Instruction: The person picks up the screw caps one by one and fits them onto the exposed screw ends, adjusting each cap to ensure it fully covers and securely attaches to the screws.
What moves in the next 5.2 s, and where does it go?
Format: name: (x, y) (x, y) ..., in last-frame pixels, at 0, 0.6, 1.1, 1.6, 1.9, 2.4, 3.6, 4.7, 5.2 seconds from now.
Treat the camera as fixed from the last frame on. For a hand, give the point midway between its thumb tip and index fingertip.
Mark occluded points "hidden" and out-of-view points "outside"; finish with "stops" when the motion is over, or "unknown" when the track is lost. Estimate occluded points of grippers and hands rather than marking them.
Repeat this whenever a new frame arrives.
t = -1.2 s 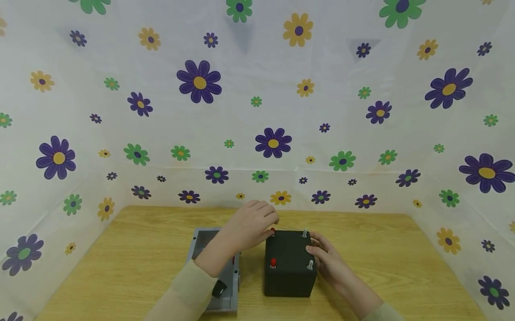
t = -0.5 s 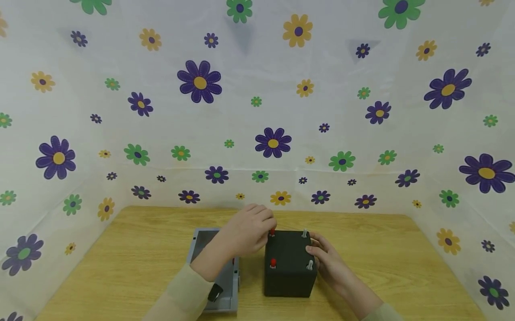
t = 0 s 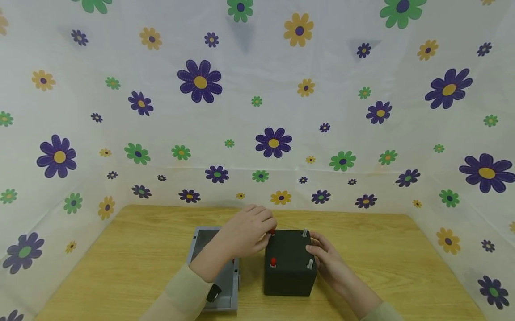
left hand: (263, 226) (264, 227) (262, 226) (256, 227) (252, 226) (248, 227) (235, 231) (223, 235) (215, 238)

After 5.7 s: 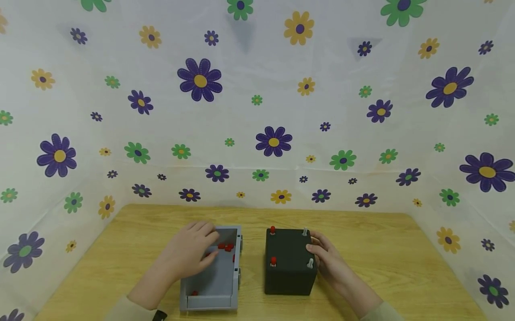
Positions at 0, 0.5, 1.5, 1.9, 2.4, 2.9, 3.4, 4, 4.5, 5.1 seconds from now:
left hand: (213, 241) (211, 243) (210, 243) (209, 244) (211, 248) (209, 246) (207, 251) (205, 250) (206, 247) (208, 247)

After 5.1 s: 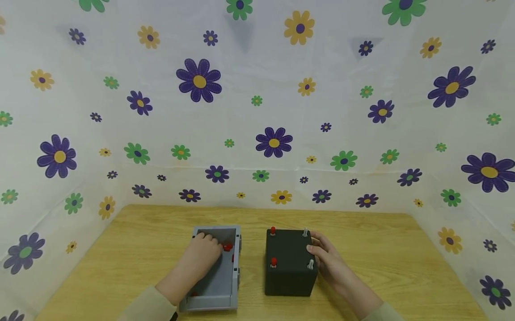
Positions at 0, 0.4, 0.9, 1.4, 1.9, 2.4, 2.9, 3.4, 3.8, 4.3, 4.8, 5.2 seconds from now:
left hand: (208, 248) (208, 249) (203, 249) (202, 249) (206, 248) (210, 248) (211, 248) (214, 247) (215, 248) (218, 247) (222, 245) (224, 246)

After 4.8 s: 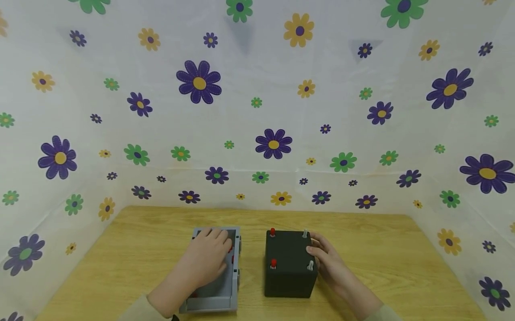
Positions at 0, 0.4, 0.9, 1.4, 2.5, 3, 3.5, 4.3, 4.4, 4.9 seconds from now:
left hand: (222, 246) (224, 247) (229, 245) (233, 247) (241, 250) (246, 249) (252, 247) (258, 248) (259, 249) (264, 248)

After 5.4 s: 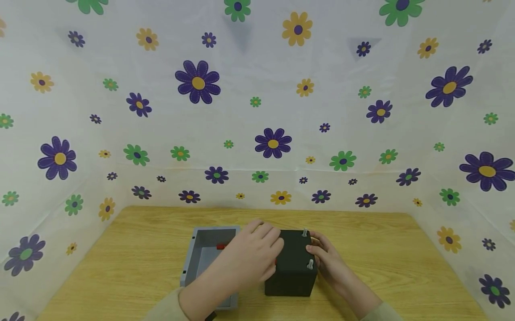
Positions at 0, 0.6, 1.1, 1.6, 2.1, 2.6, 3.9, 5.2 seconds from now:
left hand: (268, 246) (272, 245) (275, 243) (279, 244) (287, 246) (292, 248) (301, 250) (305, 250)

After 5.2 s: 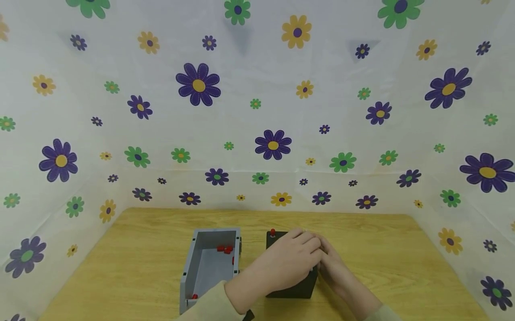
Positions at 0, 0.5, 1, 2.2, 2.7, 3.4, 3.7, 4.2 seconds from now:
left hand: (306, 252) (305, 253) (307, 255) (303, 257) (302, 257) (291, 251) (286, 248) (276, 246)

